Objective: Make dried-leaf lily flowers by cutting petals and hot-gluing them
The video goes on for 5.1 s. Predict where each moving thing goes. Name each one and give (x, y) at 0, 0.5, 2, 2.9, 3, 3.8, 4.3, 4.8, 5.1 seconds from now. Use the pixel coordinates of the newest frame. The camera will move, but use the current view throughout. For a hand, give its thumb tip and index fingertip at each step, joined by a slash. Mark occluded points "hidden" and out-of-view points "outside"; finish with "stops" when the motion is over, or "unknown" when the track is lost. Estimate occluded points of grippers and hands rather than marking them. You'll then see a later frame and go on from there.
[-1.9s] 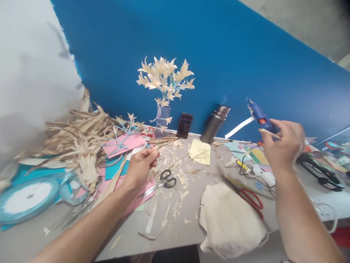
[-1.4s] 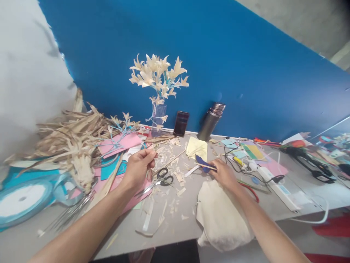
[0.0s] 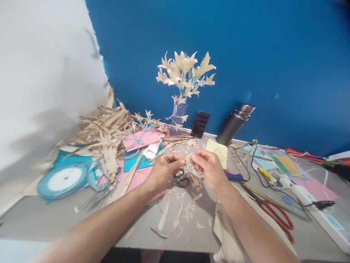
right hand: (191, 155)/(192, 162) (189, 160)/(188, 162) (190, 162)/(190, 166) (189, 165)/(189, 167) (189, 165)/(189, 167) (191, 161)/(191, 165) stops

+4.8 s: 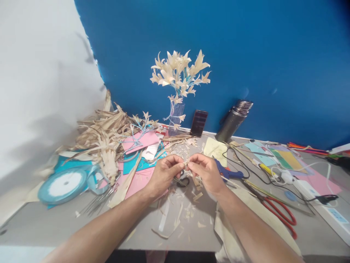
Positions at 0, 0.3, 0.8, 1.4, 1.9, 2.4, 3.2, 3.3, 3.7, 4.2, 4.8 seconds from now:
small dried-leaf flower on thin stem: (185, 164) (185, 164) (186, 164) (188, 165) (188, 166) (189, 170) (187, 168) (187, 167) (189, 163) (172, 154) (169, 149)
left hand: (186, 163)/(183, 167) (187, 164)/(184, 168) (188, 166)/(184, 168) (188, 166)/(185, 169) (188, 168)/(186, 171) (188, 171)/(186, 174) (187, 168)/(185, 172) (187, 168)/(185, 172) (188, 168)/(185, 166) (176, 155)/(172, 158) (172, 152)/(169, 155)
right hand: (188, 164)/(188, 166) (189, 163)/(188, 166) (189, 165)/(189, 167) (194, 160)/(189, 166) (190, 166)/(190, 168) (190, 169)/(190, 171) (197, 160)/(191, 165) (199, 158)/(192, 165) (194, 158)/(195, 166) (197, 142)/(199, 147) (188, 149)/(190, 150)

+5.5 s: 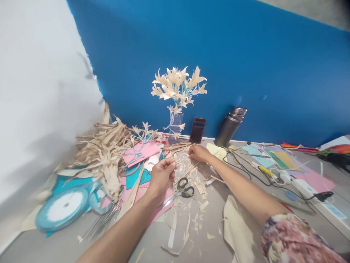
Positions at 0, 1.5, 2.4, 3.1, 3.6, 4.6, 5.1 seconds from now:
blue hot glue gun: (218, 171) (218, 171) (218, 171) (218, 171) (218, 171) (227, 174) (239, 159)
small dried-leaf flower on thin stem: (174, 160) (176, 163) (182, 166) (185, 171) (185, 168) (207, 161) (209, 158)
small dried-leaf petal: hidden (193, 157) (187, 170) (186, 172) (186, 168) hidden hidden
left hand: (178, 164)/(173, 166) (179, 165)/(174, 167) (184, 167)/(179, 169) (187, 169)/(181, 171) (188, 170)/(182, 170) (208, 158)/(202, 158) (209, 157)/(204, 156)
right hand: (191, 157)/(189, 156) (195, 160)/(193, 159) (189, 175)/(190, 174) (191, 170)/(188, 171) (192, 171)/(186, 168) (233, 180)/(228, 177) (238, 168)/(233, 160)

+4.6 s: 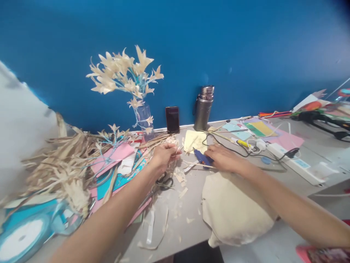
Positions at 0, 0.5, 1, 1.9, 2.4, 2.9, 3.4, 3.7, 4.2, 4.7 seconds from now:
blue hot glue gun: (203, 158) (211, 141) (201, 144) (197, 148) stops
right hand: (211, 162)/(207, 160) (213, 149)/(208, 143) (203, 148)/(199, 154) (201, 154)/(201, 160) (200, 155)/(204, 163) (200, 156)/(199, 160) (200, 156)/(202, 163) (200, 155)/(207, 163) (202, 155)/(206, 162) (200, 156)/(204, 163)

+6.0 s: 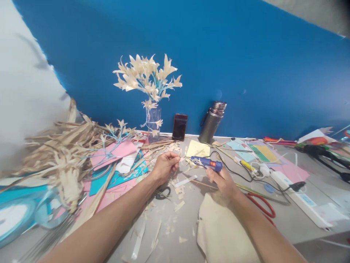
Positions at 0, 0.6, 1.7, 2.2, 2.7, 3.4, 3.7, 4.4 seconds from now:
blue hot glue gun: (208, 164) (208, 165) (206, 165) (202, 178) (209, 180) (219, 182) stops
small dried-leaf flower on thin stem: (182, 159) (182, 159) (181, 159) (180, 155) (175, 161) (175, 165) (176, 164) (175, 168)
small dried-leaf petal: hidden hidden hidden hidden hidden (170, 160) (172, 164) (174, 167)
left hand: (182, 158)/(178, 159) (182, 158)/(178, 159) (182, 158)/(177, 158) (182, 155)/(176, 155) (179, 163)/(172, 162) (174, 170)/(170, 172) (174, 172)/(171, 172) (174, 173)/(171, 175)
right hand: (207, 168)/(211, 178) (206, 170)/(210, 179) (204, 172)/(208, 175) (212, 173)/(204, 168) (182, 165)/(181, 169) (186, 160)/(189, 162) (182, 163)/(186, 165) (181, 168)/(183, 172)

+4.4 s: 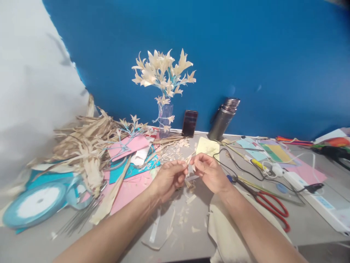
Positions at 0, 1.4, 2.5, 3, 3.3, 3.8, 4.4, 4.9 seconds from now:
small dried-leaf flower on thin stem: (189, 161) (188, 166) (189, 166) (191, 165) (190, 166) (191, 167) (190, 165) (191, 169)
left hand: (189, 166)/(185, 168) (190, 169)/(188, 171) (191, 169)/(188, 173) (188, 172)/(193, 171) (189, 171)/(191, 174) (192, 172)/(192, 175) (190, 170)/(188, 174) (192, 172)/(189, 174)
right hand: (196, 161)/(197, 165) (191, 166)/(193, 163) (190, 169)/(193, 168) (191, 166)/(195, 166) (190, 168)/(195, 168) (191, 168)/(195, 167) stops

